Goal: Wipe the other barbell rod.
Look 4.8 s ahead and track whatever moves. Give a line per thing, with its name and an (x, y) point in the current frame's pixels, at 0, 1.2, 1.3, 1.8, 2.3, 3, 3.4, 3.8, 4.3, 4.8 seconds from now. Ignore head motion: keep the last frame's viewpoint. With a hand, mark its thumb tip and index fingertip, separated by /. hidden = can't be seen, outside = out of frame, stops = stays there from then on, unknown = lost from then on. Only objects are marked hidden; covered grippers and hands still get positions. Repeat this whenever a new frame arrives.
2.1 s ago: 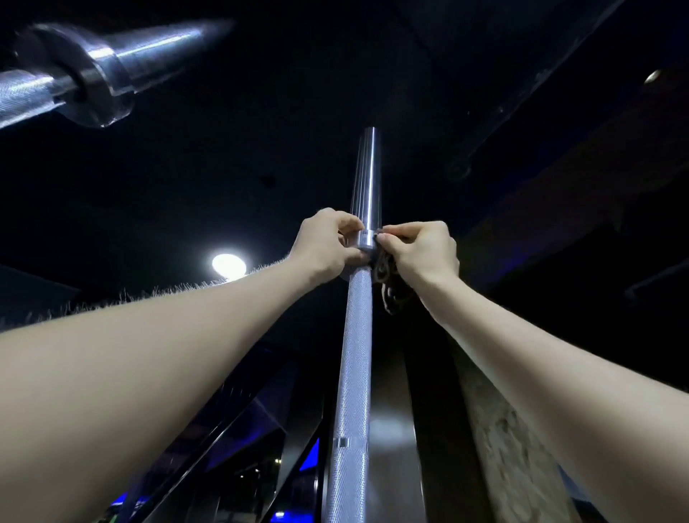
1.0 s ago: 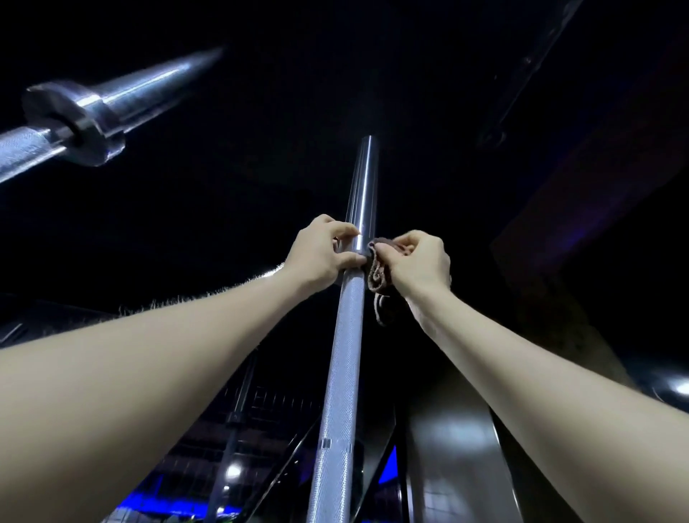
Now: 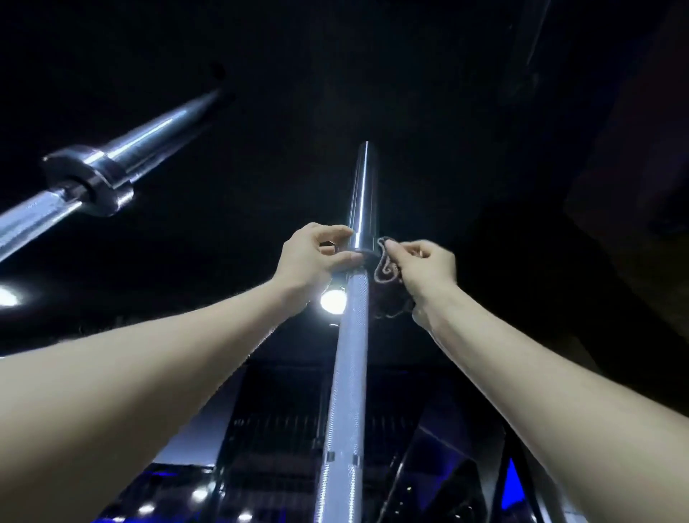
brown cleaning cloth: (389, 272) (343, 271) (344, 284) (351, 292) (361, 275) (346, 232) (335, 293) (331, 257) (328, 265) (331, 276)
steel barbell rod: (353, 332) (304, 324) (301, 322) (311, 323) (318, 318) (309, 309) (291, 318) (294, 311) stops
left hand: (368, 255)/(357, 233) (330, 260)/(325, 239) (333, 263)/(322, 240) (347, 266)/(341, 238) (349, 266)/(348, 242) (334, 248)/(333, 227) (327, 274)/(316, 250) (325, 264)/(318, 241) (320, 268)/(313, 246) (321, 267)/(311, 243)
right hand: (382, 237)/(389, 247) (346, 232)/(349, 242) (349, 253)/(347, 265) (362, 253)/(358, 265) (364, 243)/(368, 245) (341, 214)/(344, 213) (334, 256)/(338, 257) (330, 228)/(334, 232) (323, 233)/(325, 236) (329, 238)/(332, 245)

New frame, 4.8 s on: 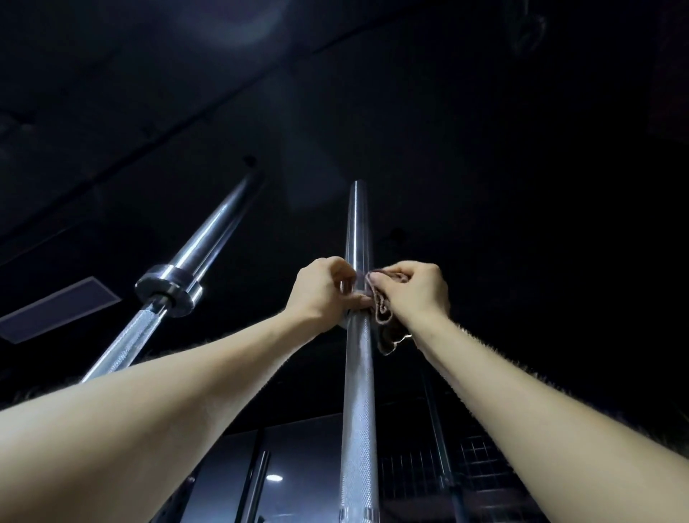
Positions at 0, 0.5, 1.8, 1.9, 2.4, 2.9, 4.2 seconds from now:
steel barbell rod: (358, 353) (359, 359) (349, 361) (350, 363) (351, 359) (350, 360) (338, 350)
left hand: (371, 300)/(355, 279) (359, 302)/(346, 287) (353, 301)/(339, 287) (355, 301)/(342, 287) (353, 302)/(342, 287) (344, 302)/(336, 292) (363, 292)/(353, 276)
right hand: (368, 269)/(373, 276) (359, 265)/(363, 266) (357, 273)/(362, 273) (357, 271)/(362, 271) (370, 290)/(371, 284) (358, 275)/(359, 271) (357, 267)/(360, 268)

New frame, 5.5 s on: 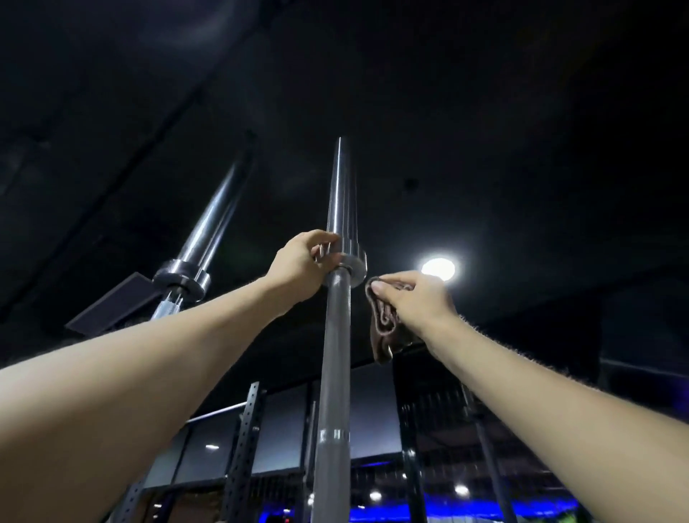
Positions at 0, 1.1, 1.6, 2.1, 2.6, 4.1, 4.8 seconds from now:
brown cleaning cloth: (388, 319) (311, 272) (297, 280) (286, 289) (303, 288) (300, 311) (300, 291)
steel barbell rod: (337, 330) (316, 351) (307, 354) (299, 355) (300, 355) (309, 366) (313, 364)
left hand: (341, 253)/(340, 236) (325, 341)/(336, 341) (316, 369)/(334, 350) (322, 435)/(325, 360) (330, 442)/(333, 373) (329, 434)/(337, 359) (330, 434)/(342, 364)
right hand: (369, 282)/(373, 278) (304, 282)/(314, 262) (283, 287)/(296, 251) (267, 301)/(284, 272) (293, 292)/(298, 278) (295, 308)/(302, 292) (277, 269)/(305, 265)

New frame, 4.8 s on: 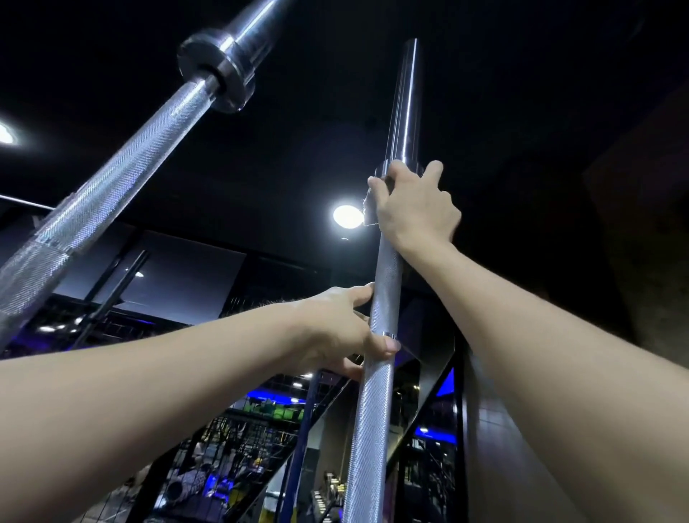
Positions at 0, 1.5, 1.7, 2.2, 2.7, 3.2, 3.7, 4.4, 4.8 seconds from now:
brown cleaning cloth: (374, 205) (372, 220) (368, 246) (369, 249) (373, 231) (383, 201) (379, 214) (378, 228) (384, 229)
steel barbell rod: (388, 284) (381, 282) (383, 286) (384, 290) (384, 288) (387, 284) (386, 285) (384, 298) (392, 296)
left hand: (400, 346)/(405, 295) (394, 348)/(389, 287) (398, 347)/(398, 294) (400, 346)/(395, 298) (404, 351)/(394, 302) (404, 351)/(397, 297) (408, 350)/(400, 300) (384, 386)/(382, 316) (393, 389)/(387, 317)
right hand: (375, 171)/(390, 184) (373, 207)/(385, 201) (368, 227)/(384, 221) (366, 235)/(381, 225) (373, 218)/(388, 212) (384, 191)/(403, 186) (381, 206)/(393, 195) (384, 222)/(385, 217) (389, 222)/(392, 219)

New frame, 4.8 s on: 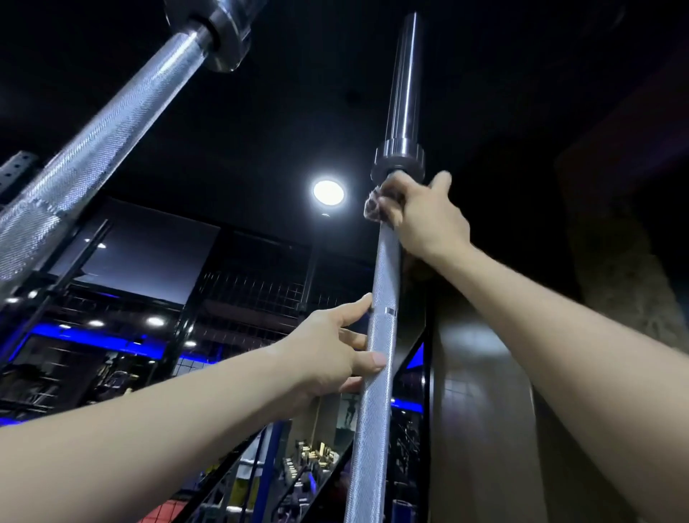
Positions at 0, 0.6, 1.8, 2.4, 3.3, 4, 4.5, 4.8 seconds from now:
brown cleaning cloth: (378, 204) (377, 218) (381, 243) (386, 283) (386, 264) (389, 311) (387, 338) (391, 301)
steel barbell rod: (386, 270) (387, 279) (382, 290) (393, 258) (382, 309) (392, 282) (389, 304) (382, 353)
left hand: (386, 357)/(380, 290) (386, 356)/(381, 297) (386, 360)/(379, 306) (391, 358)/(385, 306) (389, 361)/(389, 322) (386, 386)/(381, 343) (382, 416)/(380, 375) (384, 424)/(393, 391)
right hand: (384, 197)/(387, 194) (382, 206)/(383, 204) (374, 248)/(404, 239) (382, 285)/(409, 280) (382, 271)/(409, 255) (375, 314)/(410, 303) (373, 339)/(411, 334) (380, 306)/(416, 295)

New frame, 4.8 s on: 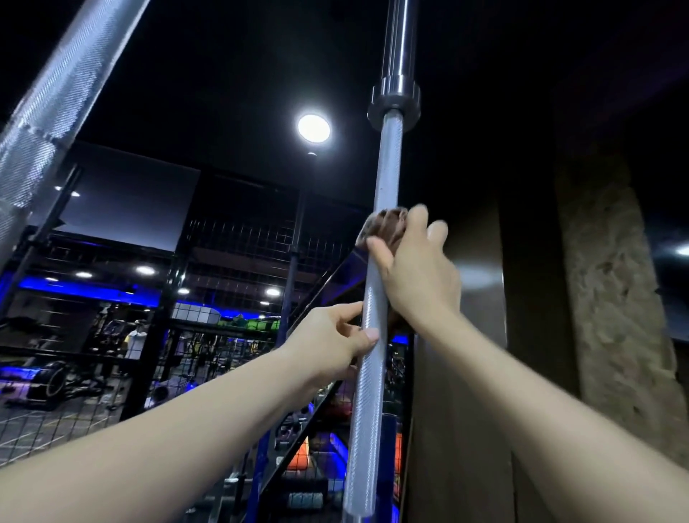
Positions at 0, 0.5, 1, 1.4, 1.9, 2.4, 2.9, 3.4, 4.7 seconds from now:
brown cleaning cloth: (383, 229) (381, 231) (383, 244) (381, 212) (377, 226) (376, 252) (378, 254) (399, 286) (367, 279)
steel barbell rod: (376, 275) (374, 279) (377, 289) (375, 260) (377, 276) (374, 306) (376, 305) (387, 260) (378, 326)
left hand: (377, 332)/(385, 307) (377, 342)/(384, 326) (403, 351)/(382, 332) (376, 336)/(376, 338) (391, 341)/(383, 336) (369, 372)/(381, 359) (369, 374)/(382, 354) (386, 389)/(394, 380) (398, 392)/(382, 383)
right hand: (373, 234)/(406, 223) (369, 240)/(402, 228) (369, 253)/(403, 235) (368, 219)/(403, 208) (367, 237)/(405, 216) (368, 260)/(399, 243) (368, 262)/(398, 249) (389, 284)/(413, 270) (365, 291)/(379, 275)

